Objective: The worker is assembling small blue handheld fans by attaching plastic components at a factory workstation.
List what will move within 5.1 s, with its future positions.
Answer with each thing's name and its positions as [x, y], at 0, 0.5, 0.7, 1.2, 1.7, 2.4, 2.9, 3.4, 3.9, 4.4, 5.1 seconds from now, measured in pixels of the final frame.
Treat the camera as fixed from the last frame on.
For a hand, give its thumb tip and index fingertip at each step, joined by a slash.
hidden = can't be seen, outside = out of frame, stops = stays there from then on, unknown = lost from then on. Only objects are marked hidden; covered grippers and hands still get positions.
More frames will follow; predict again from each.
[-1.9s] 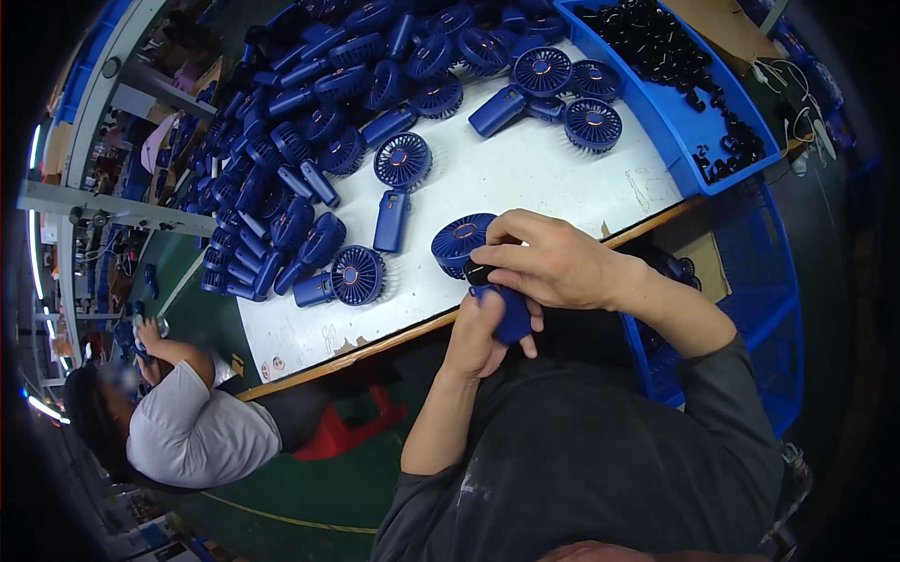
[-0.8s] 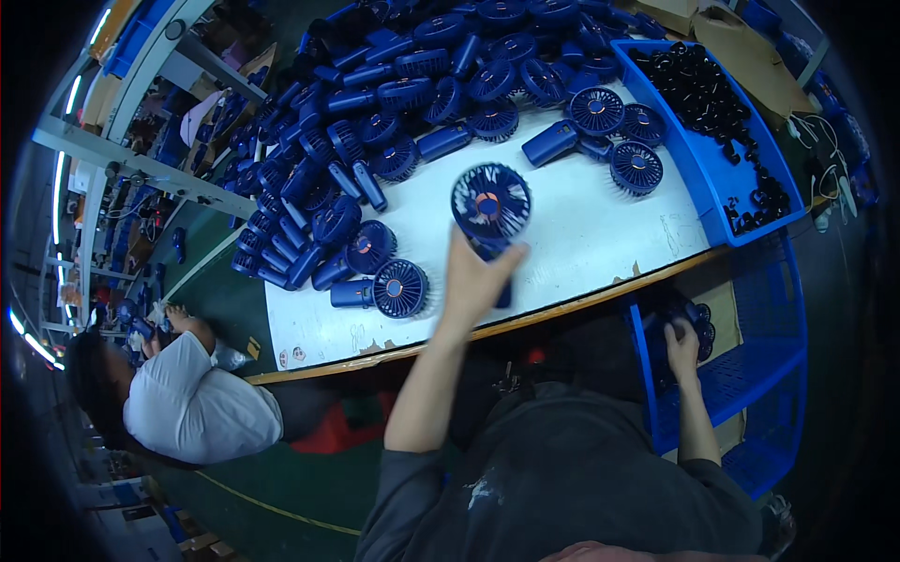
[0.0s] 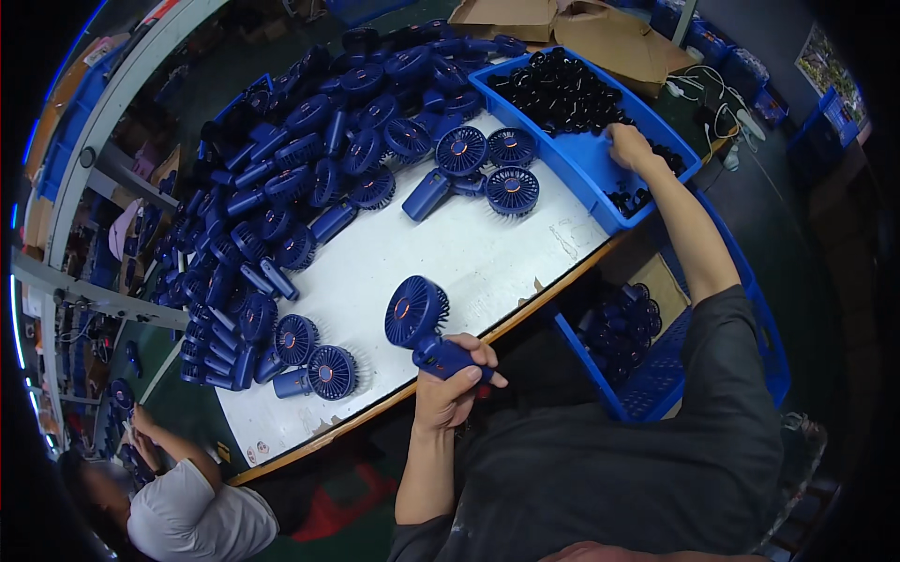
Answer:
blue handheld fan: [430, 332] [416, 337] [412, 339] [403, 342] [392, 353] [417, 354] [426, 350] [429, 350] [616, 300] hidden hidden
blue handheld fan: [252, 334] [252, 334] [252, 334] [252, 334] [252, 334] [252, 334] [252, 334] [252, 334] [255, 329] [269, 340] [459, 327]
small black plastic clip: hidden hidden [619, 134] [589, 126] [455, 345] [439, 351] hidden hidden hidden hidden hidden
left hand: [479, 371]/[474, 344] [464, 357]/[457, 341] [459, 356]/[452, 343] [461, 352]/[453, 331] [463, 358]/[449, 335] [469, 374]/[476, 356] [427, 353]/[459, 335] [436, 352]/[465, 330] [275, 329]/[239, 309] [300, 348]/[269, 330] [476, 368]/[499, 324]
right hand: [613, 144]/[609, 135] [629, 146]/[622, 141] [621, 141]/[618, 130] [595, 129]/[600, 131] [460, 341]/[464, 346] [463, 356]/[446, 338] [462, 389]/[437, 342] [467, 383]/[443, 342] [604, 332]/[610, 311] [576, 328]/[574, 312] [507, 350]/[503, 322]

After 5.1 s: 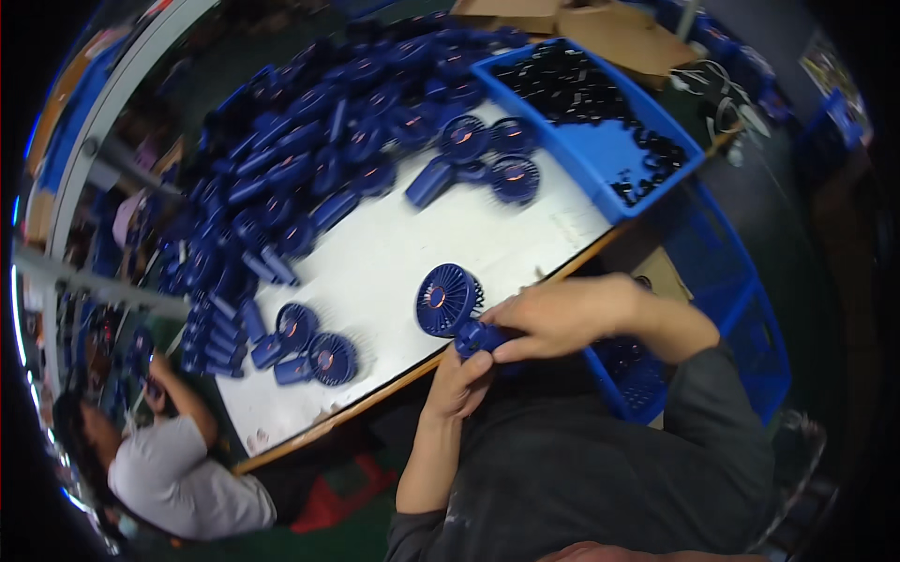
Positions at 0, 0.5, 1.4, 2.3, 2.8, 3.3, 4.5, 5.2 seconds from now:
blue handheld fan: [460, 313] [409, 335] [417, 337] [623, 312] hidden hidden hidden hidden
blue handheld fan: [287, 334] [287, 334] [287, 334] [286, 328] [358, 334] [450, 307] [416, 335] [624, 294]
left hand: [477, 355]/[501, 312] [466, 379]/[459, 358] [429, 349]/[471, 334] [288, 350]/[268, 310] [381, 341]/[346, 314] [480, 352]/[486, 311] [435, 348]/[469, 331] [327, 383]/[291, 349]
right hand: [509, 338]/[504, 310] [638, 134]/[638, 132] [449, 342]/[424, 324] [624, 333]/[631, 324] [493, 371]/[481, 329] [524, 276]/[519, 266] [448, 345]/[421, 325] [613, 323]/[620, 310]

